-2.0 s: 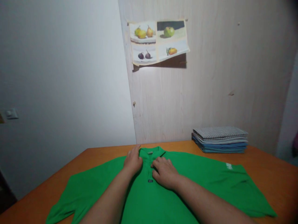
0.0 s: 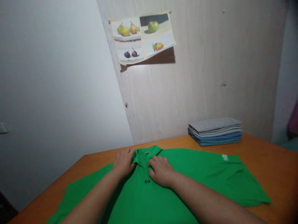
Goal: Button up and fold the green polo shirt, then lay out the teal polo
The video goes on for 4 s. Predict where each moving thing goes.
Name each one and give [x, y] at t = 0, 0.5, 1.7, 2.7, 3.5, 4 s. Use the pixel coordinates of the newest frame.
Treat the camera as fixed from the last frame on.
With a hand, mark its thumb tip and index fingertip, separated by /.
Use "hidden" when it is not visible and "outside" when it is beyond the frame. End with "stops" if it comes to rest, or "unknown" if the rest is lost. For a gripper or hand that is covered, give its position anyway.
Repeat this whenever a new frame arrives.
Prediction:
green polo shirt: [148, 199] [150, 198] [154, 205] [156, 206] [158, 203] [157, 203]
left hand: [134, 163]/[134, 156] [139, 162]/[140, 161] [146, 168]/[145, 166] [145, 168]/[148, 166] [149, 171]/[152, 166] [150, 171]/[153, 166]
right hand: [151, 172]/[149, 168] [150, 171]/[149, 167] [153, 163]/[152, 163] [153, 166]/[149, 163] [161, 159]/[158, 146] [160, 156]/[160, 146]

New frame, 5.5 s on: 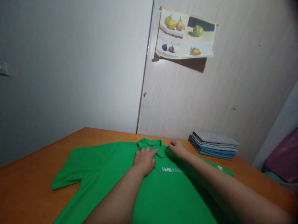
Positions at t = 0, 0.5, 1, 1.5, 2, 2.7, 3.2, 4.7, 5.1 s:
green polo shirt: [152, 189] [150, 186] [151, 186] [150, 187] [148, 186] [145, 181] [145, 182] stops
left hand: [153, 160]/[157, 151] [153, 160]/[156, 157] [152, 159]/[154, 159] [142, 147]/[142, 143] [141, 146]/[141, 148] [140, 145]/[144, 144] [141, 139]/[141, 141] [144, 149]/[142, 149] [150, 151]/[145, 151]
right hand: [169, 146]/[169, 149] [160, 142]/[161, 145] [153, 142]/[152, 144] [151, 147]/[151, 146] [148, 154]/[147, 147] [148, 152]/[145, 150] [148, 151]/[147, 153] [155, 143]/[154, 143] [155, 142]/[155, 142]

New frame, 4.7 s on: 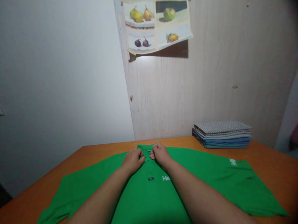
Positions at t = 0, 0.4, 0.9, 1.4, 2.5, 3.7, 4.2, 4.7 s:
green polo shirt: [149, 199] [149, 198] [150, 194] [153, 197] outside outside outside outside
left hand: [143, 157]/[142, 158] [150, 158]/[145, 159] [152, 161]/[144, 160] [151, 160]/[145, 160] [150, 207]/[145, 192] unknown
right hand: [154, 148]/[153, 148] [154, 146]/[154, 147] [154, 146]/[154, 145] [156, 145]/[157, 146] [265, 200]/[268, 209] outside outside outside

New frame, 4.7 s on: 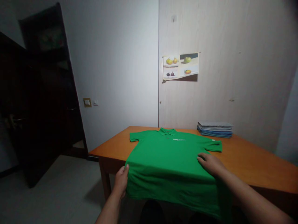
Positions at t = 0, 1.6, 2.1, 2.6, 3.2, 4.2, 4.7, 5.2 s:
green polo shirt: [169, 158] hidden [169, 152] [169, 154] [170, 152] [168, 155] [166, 156] [162, 157]
left hand: [130, 164]/[132, 167] [165, 151]/[162, 148] [165, 153]/[162, 150] [165, 154]/[162, 150] [165, 153]/[162, 149] [165, 153]/[162, 149] [149, 137]/[148, 137] [134, 136]/[133, 138]

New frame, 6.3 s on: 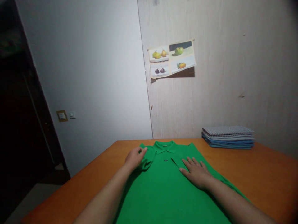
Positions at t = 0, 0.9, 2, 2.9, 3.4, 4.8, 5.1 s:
green polo shirt: [164, 188] [165, 186] [170, 180] stops
left hand: [144, 151]/[143, 154] [141, 143]/[141, 149] [152, 153]/[148, 150] [157, 166]/[151, 158] unknown

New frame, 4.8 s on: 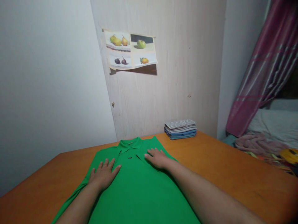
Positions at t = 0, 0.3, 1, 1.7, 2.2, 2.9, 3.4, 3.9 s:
green polo shirt: [134, 185] [134, 185] [134, 185] [134, 185] [134, 178] [134, 179] [131, 183] outside
left hand: [119, 167]/[113, 159] [120, 166]/[113, 159] [120, 167]/[114, 159] [119, 159]/[117, 157] [110, 156]/[111, 147] [112, 156]/[110, 154] [107, 149]/[104, 150] [85, 213]/[89, 203]
right hand: [145, 154]/[148, 150] [154, 148]/[156, 145] [140, 165]/[142, 156] [149, 148]/[153, 144] [151, 143]/[148, 138] [152, 145]/[150, 145] [154, 137]/[153, 136] [179, 183]/[169, 179]

